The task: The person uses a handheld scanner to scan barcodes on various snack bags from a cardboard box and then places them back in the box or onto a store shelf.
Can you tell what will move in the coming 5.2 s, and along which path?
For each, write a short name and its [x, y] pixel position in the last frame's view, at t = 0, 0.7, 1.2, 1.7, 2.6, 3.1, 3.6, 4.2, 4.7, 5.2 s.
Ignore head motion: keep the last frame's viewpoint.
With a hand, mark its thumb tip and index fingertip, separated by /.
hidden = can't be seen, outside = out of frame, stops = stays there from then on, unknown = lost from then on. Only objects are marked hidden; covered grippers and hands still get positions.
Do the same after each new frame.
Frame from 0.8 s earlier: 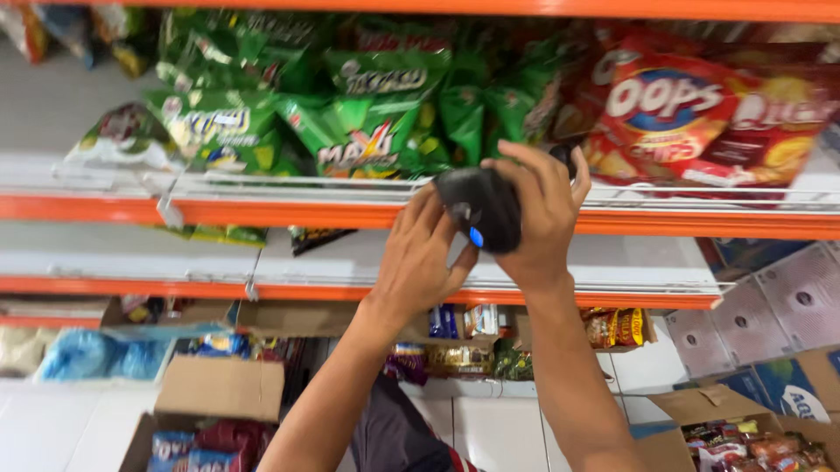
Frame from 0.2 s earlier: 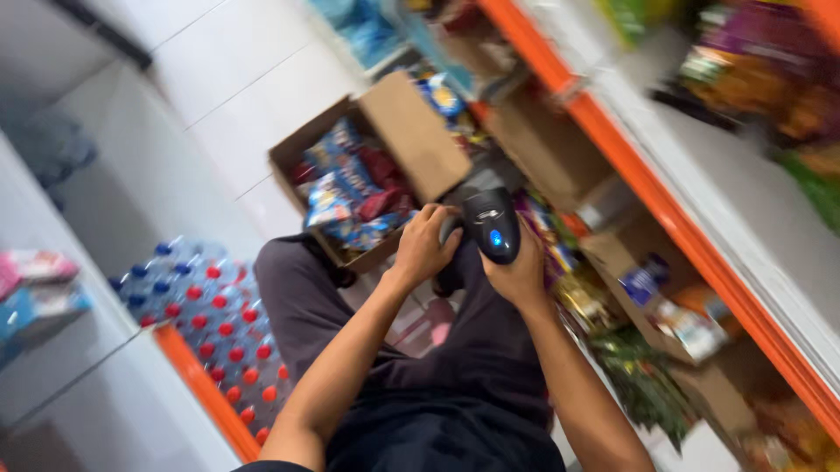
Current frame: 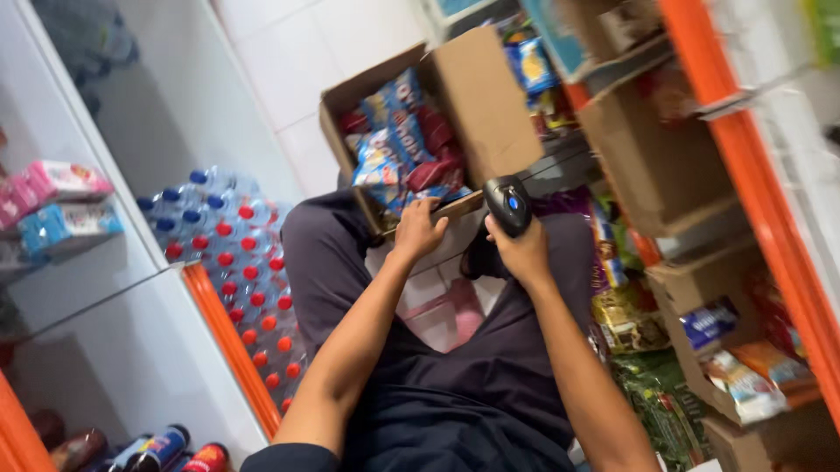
black handheld barcode scanner: [508, 205] [487, 186] [545, 156] [527, 173] [468, 167] [501, 157] [550, 204] [564, 224] stops
blue Oops chips bag: [377, 164] [377, 164] [377, 164] [377, 164] [401, 167] [425, 165] [460, 211] [476, 226] [479, 232] [474, 223]
red checked cloth: [437, 157] [447, 129] [492, 159] [490, 190] hidden hidden hidden hidden hidden hidden
left hand: [447, 221]/[438, 203] [451, 176]/[447, 168] [487, 182]/[489, 200] [487, 208]/[491, 184] [394, 174]/[383, 171] [440, 224]/[435, 211] [449, 232]/[413, 176] [474, 286]/[469, 216] [479, 284]/[467, 223] [472, 277]/[466, 223]
right hand: [489, 220]/[495, 220] [475, 198]/[487, 190] [515, 171]/[521, 162] [511, 188]/[517, 188] [453, 182]/[457, 176] [467, 177]/[479, 167] [504, 228]/[519, 205] [517, 247]/[536, 228] stops

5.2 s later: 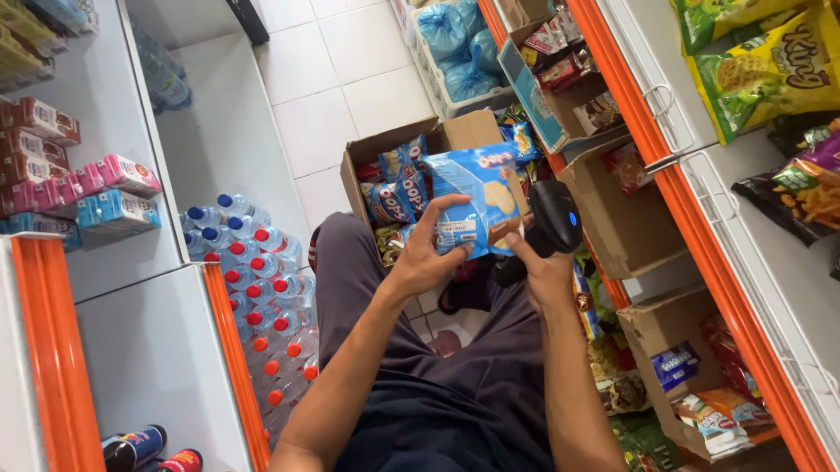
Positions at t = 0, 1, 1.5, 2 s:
black handheld barcode scanner: [554, 218] [521, 237] [567, 225] [648, 187]
blue Oops chips bag: [475, 199] [449, 186] [505, 207] [560, 140]
left hand: [470, 251]/[467, 202] [444, 217]/[442, 191] [477, 240]/[482, 213] [540, 179]/[540, 146]
right hand: [509, 237]/[528, 215] [492, 250]/[497, 248] [518, 239]/[534, 220] [602, 205]/[616, 174]

